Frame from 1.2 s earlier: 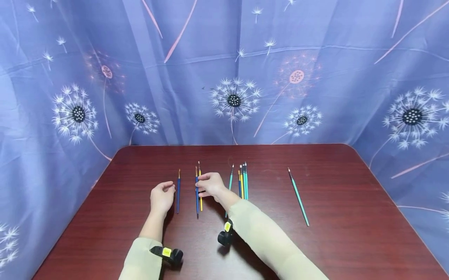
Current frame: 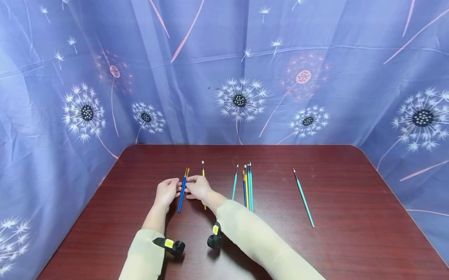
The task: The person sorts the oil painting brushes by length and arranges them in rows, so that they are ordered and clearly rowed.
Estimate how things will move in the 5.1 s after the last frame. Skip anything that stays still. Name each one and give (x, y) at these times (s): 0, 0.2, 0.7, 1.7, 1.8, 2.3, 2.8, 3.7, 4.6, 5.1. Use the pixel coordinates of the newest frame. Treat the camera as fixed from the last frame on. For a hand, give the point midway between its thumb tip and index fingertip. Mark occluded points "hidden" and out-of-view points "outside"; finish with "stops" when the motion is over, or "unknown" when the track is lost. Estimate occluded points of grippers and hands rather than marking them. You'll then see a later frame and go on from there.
blue paintbrush: (184, 191) (186, 190) (194, 187) stops
blue paintbrush: (182, 191) (183, 190) (195, 185) stops
left hand: (180, 180) (179, 180) (182, 177) (208, 179) (210, 179) (213, 180) stops
right hand: (188, 182) (188, 182) (195, 182) (228, 181) (230, 180) (236, 180) (233, 180) (231, 185) stops

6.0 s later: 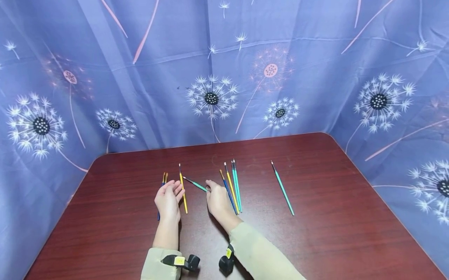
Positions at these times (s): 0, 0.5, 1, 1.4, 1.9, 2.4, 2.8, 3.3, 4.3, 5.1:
teal paintbrush: (204, 189) (207, 185) (213, 182) (228, 178) (243, 181) (251, 183) (260, 182) (274, 182) (289, 182) (288, 183)
left hand: (176, 183) (173, 183) (174, 181) (176, 177) (182, 174) (186, 173) (197, 173) (215, 177) (229, 179) (227, 181)
right hand: (209, 186) (213, 181) (219, 179) (233, 176) (246, 175) (255, 177) (264, 176) (277, 175) (292, 177) (292, 177)

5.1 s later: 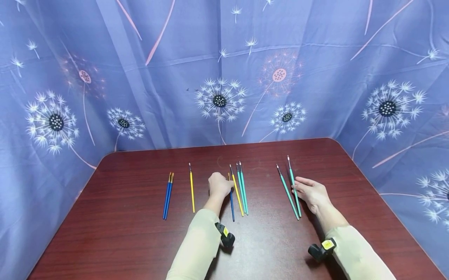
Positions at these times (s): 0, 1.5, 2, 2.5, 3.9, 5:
blue paintbrush: (232, 198) (228, 198) (223, 197) (216, 197) (174, 194) (157, 199)
left hand: (233, 183) (227, 184) (222, 183) (215, 182) (172, 180) (156, 186)
right hand: (298, 181) (296, 185) (293, 181) (286, 178) (247, 178) (244, 178)

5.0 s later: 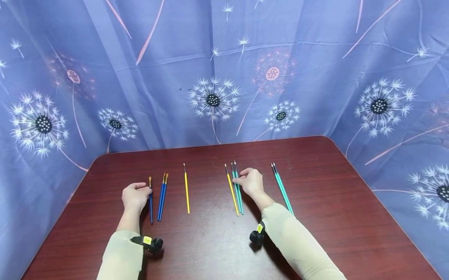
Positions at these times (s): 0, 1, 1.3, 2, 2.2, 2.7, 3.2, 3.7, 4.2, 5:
yellow paintbrush: (232, 190) (232, 190) (232, 190) (232, 190) (232, 190) (232, 190) (232, 190) (232, 190) (232, 190) (226, 180)
teal paintbrush: (239, 188) (240, 188) (241, 189) (241, 188) (242, 187) (249, 188) (259, 187) (267, 187) (280, 185) (290, 189)
left hand: (150, 187) (151, 188) (151, 188) (151, 187) (152, 186) (166, 178) (198, 177) (221, 176) (231, 178) (228, 179)
right hand: (239, 178) (240, 178) (242, 178) (242, 176) (244, 176) (251, 175) (260, 174) (270, 175) (282, 172) (291, 176)

